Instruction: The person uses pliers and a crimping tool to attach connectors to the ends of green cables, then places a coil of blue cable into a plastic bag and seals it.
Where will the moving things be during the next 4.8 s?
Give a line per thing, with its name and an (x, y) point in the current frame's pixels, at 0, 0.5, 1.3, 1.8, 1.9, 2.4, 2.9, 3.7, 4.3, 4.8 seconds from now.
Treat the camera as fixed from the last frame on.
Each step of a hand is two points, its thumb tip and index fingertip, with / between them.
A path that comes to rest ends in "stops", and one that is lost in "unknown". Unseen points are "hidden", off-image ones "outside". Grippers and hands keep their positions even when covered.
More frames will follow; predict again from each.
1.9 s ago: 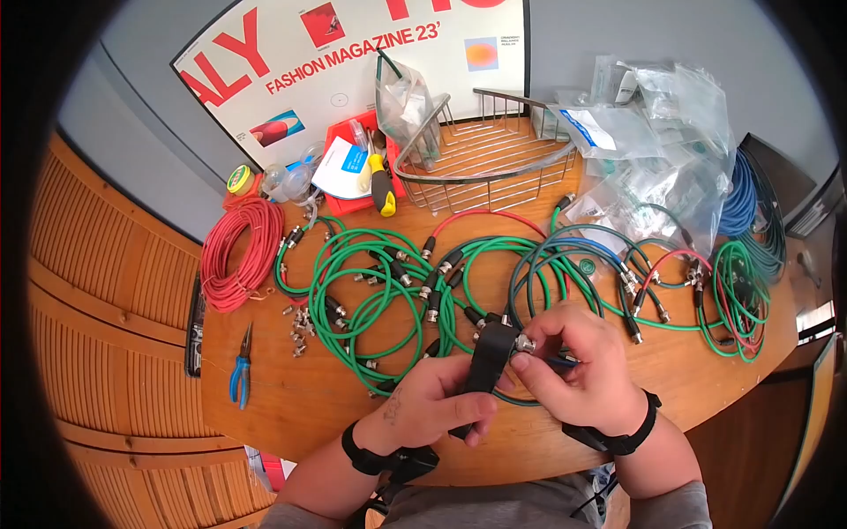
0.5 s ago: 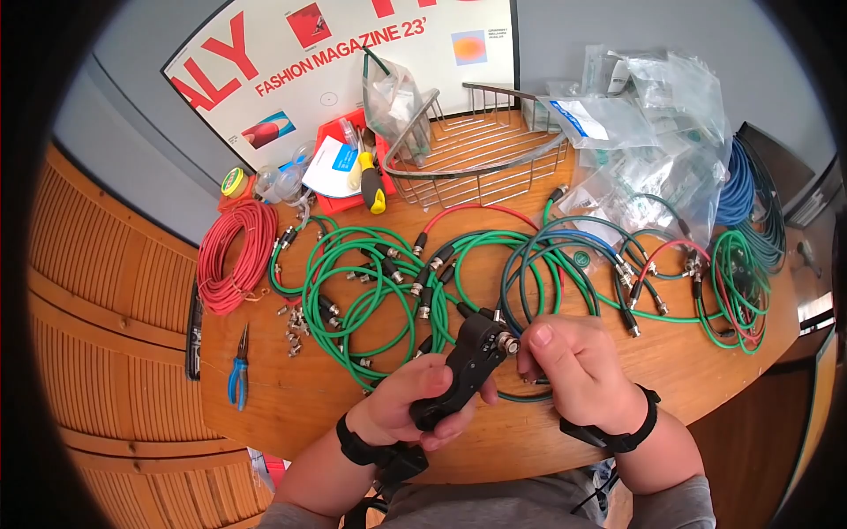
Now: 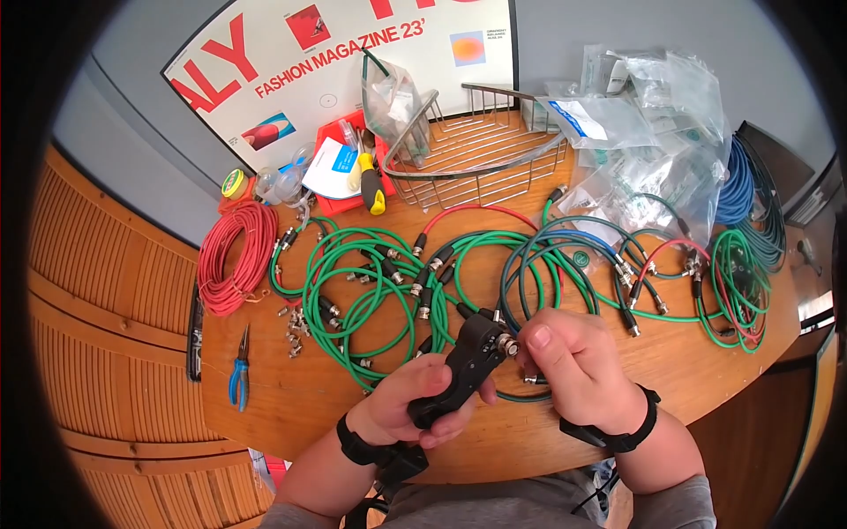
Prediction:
black cable stripping tool: (462, 369) (468, 346) (473, 358) (476, 361) (476, 361) (478, 366) (478, 364) (479, 368) (472, 358) (479, 350)
silver BNC connector: (508, 345) (514, 328) (516, 338) (524, 348) (522, 348) (525, 352) (523, 350) (524, 356) (516, 337) (516, 329)
left hand: (438, 365)/(492, 399) (485, 389)/(485, 338) (486, 397)/(478, 339) (484, 410)/(486, 362) (484, 410)/(488, 362) (485, 409)/(495, 364) (483, 408)/(490, 365) (488, 415)/(497, 361) (457, 367)/(499, 390) (465, 354)/(499, 384)
right hand: (537, 330)/(528, 358) (511, 350)/(508, 323) (514, 353)/(504, 328) (527, 349)/(506, 355) (527, 349)/(507, 355) (529, 330)/(509, 376) (532, 334)/(507, 366) (531, 333)/(512, 380) (532, 328)/(513, 365) (508, 340)/(524, 364)

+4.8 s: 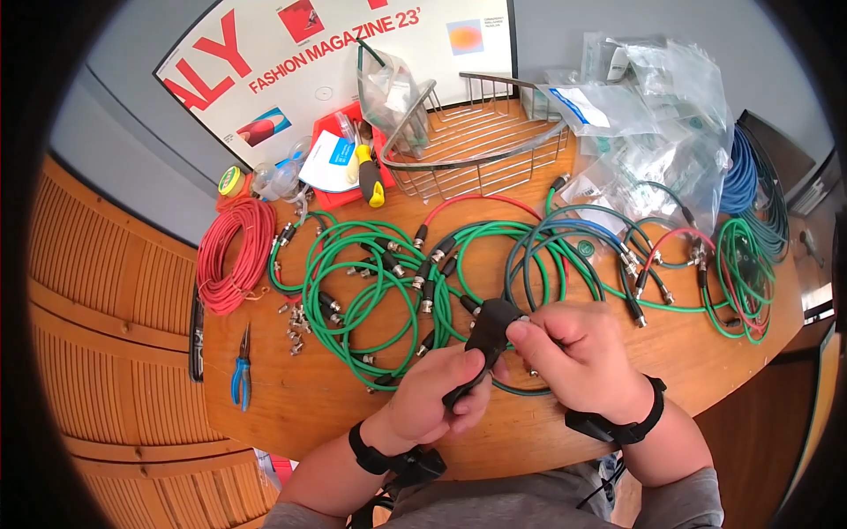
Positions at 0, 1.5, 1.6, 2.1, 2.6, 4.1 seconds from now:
black cable stripping tool: (484, 344) (459, 323) (466, 328) (372, 375) (340, 379) (283, 394)
silver BNC connector: (523, 321) (539, 300) (532, 276) (284, 142) (256, 266) (415, 381)
left hand: (470, 348)/(505, 378) (427, 327)/(467, 358) (431, 354)/(477, 366) (320, 396)/(376, 432) (288, 392)/(353, 428) (213, 357)/(215, 355)
right hand: (514, 333)/(531, 358) (529, 319)/(524, 291) (524, 296)/(516, 270) (282, 152)/(290, 140) (259, 276)/(260, 264) (426, 390)/(409, 364)

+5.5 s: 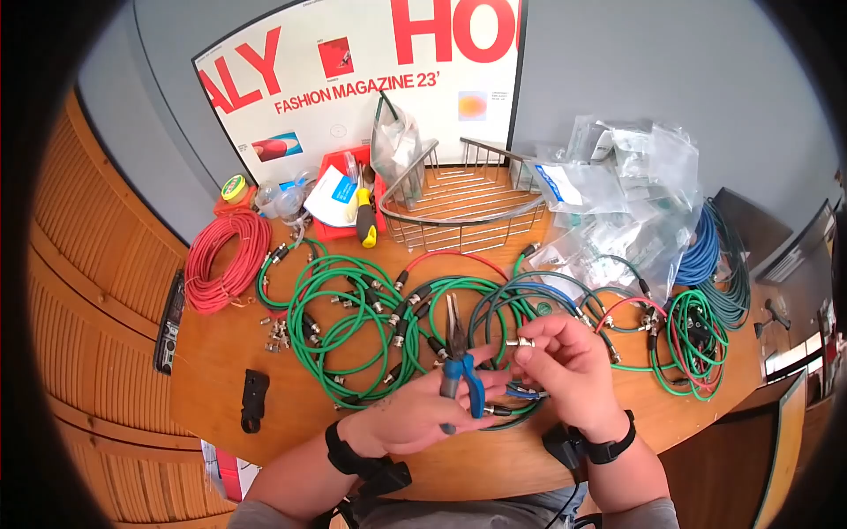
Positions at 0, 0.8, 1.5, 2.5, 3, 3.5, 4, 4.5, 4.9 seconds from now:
silver BNC connector: (521, 343) (511, 360) (514, 362) (517, 359) (513, 353) stops
blue-handled needle-nose pliers: (459, 362) (480, 398) (475, 391) stops
left hand: (473, 418)/(495, 349) (487, 442)/(506, 389) (477, 419)/(474, 364) (473, 403)/(468, 375) (478, 406)/(471, 375) stops
right hand: (523, 352)/(523, 330) (504, 378)/(515, 356) (505, 374)/(517, 349) (499, 374)/(510, 349) (508, 365)/(507, 358) (512, 359)/(507, 360) (514, 355)/(506, 362) (514, 354)/(505, 364) (516, 355)/(500, 373)

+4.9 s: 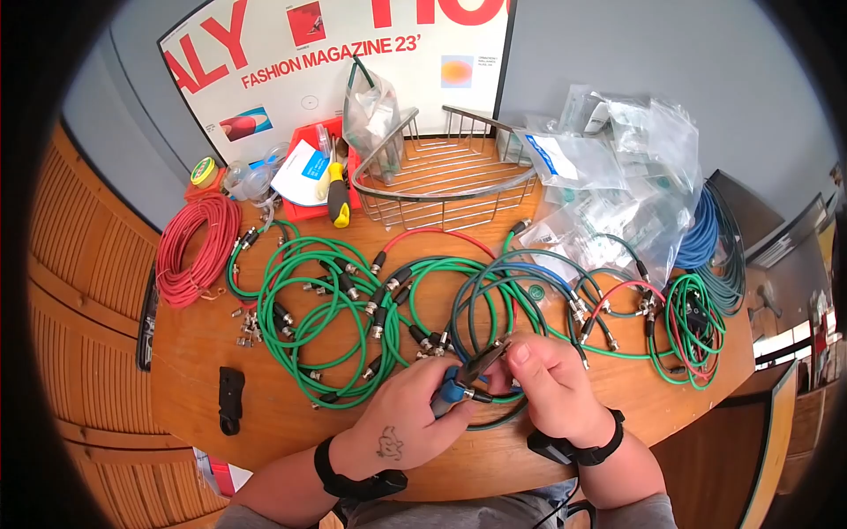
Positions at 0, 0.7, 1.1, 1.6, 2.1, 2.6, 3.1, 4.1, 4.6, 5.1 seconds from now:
right hand: (510, 353)/(492, 372) (508, 354)/(499, 355) (512, 353)/(498, 363) (513, 354)/(501, 372) (506, 357)/(498, 368) (522, 347)/(504, 381) (507, 357)/(506, 362) (528, 339)/(508, 360) (522, 346)/(506, 363) (525, 342)/(506, 368)

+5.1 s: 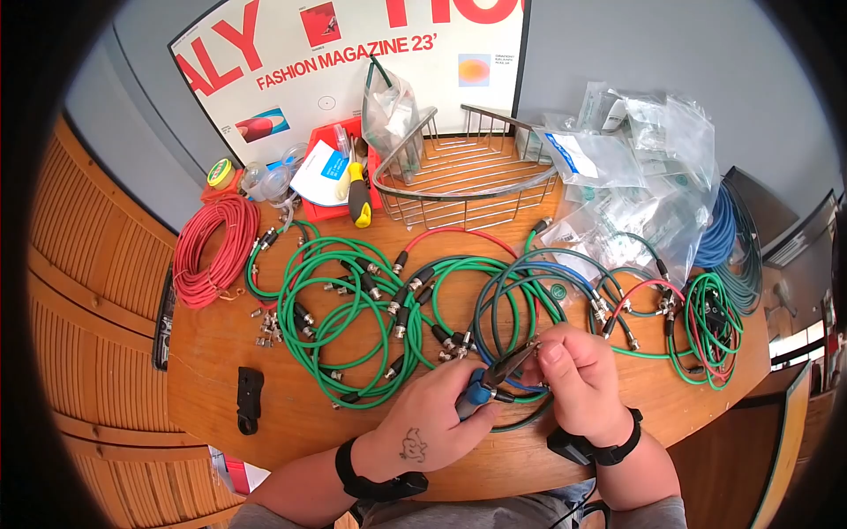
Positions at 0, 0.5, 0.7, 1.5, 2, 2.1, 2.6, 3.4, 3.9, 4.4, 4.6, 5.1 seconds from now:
silver BNC connector: (533, 344) (538, 346) (538, 350) (541, 351) (542, 351) (541, 354) (548, 383) (546, 424) (546, 396) (544, 364) (537, 350) (555, 355)
blue-handled needle-nose pliers: (483, 385) (485, 385) (485, 385) (484, 384) (484, 385) (486, 387) (485, 397) (486, 410) (489, 399) (488, 387) (482, 384) (474, 393)
left hand: (498, 411)/(488, 375) (494, 410)/(488, 375) (494, 409)/(488, 376) (493, 409)/(484, 374) (494, 413)/(489, 370) (494, 415)/(491, 372) (488, 412)/(487, 378) (477, 415)/(496, 381) (480, 413)/(492, 381) (480, 411)/(486, 375) (478, 405)/(482, 370) (456, 410)/(462, 369)
right hand: (550, 342)/(530, 367) (546, 340)/(534, 362) (546, 346)/(531, 370) (556, 344)/(531, 366) (531, 365)/(533, 355) (526, 369)/(532, 353) (524, 399)/(540, 373) (515, 438)/(538, 400) (543, 408)/(537, 403) (540, 376)/(532, 389) (537, 357)/(530, 366) (572, 325)/(573, 392)

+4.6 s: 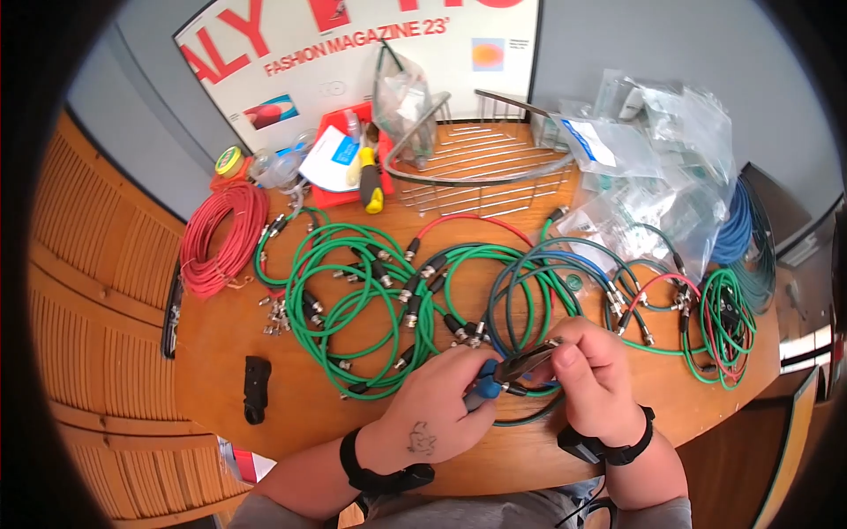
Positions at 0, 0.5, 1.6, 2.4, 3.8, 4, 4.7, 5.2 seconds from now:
black cable stripping tool: (255, 389) (255, 389) (255, 389) (256, 381) (478, 380) (473, 381) (479, 392) (485, 394)
silver BNC connector: (553, 344) (572, 350) (547, 412) (568, 432) (546, 363) (546, 365) (537, 394) (537, 401)
blue-handled needle-nose pliers: (495, 378) (489, 383) (222, 373) (231, 367) stops
left hand: (490, 399)/(495, 363) (467, 404)/(475, 362) (259, 406)/(233, 381) (267, 398)/(242, 374) (454, 390)/(512, 382) (447, 398)/(506, 383) (463, 432)/(507, 399) (483, 448)/(511, 397)
right hand: (553, 351)/(545, 361) (590, 319)/(588, 388) (550, 417)/(521, 411) (546, 435)/(552, 422) (537, 380)/(556, 349) (537, 384)/(554, 351) (528, 416)/(550, 389) (526, 419)/(547, 390)

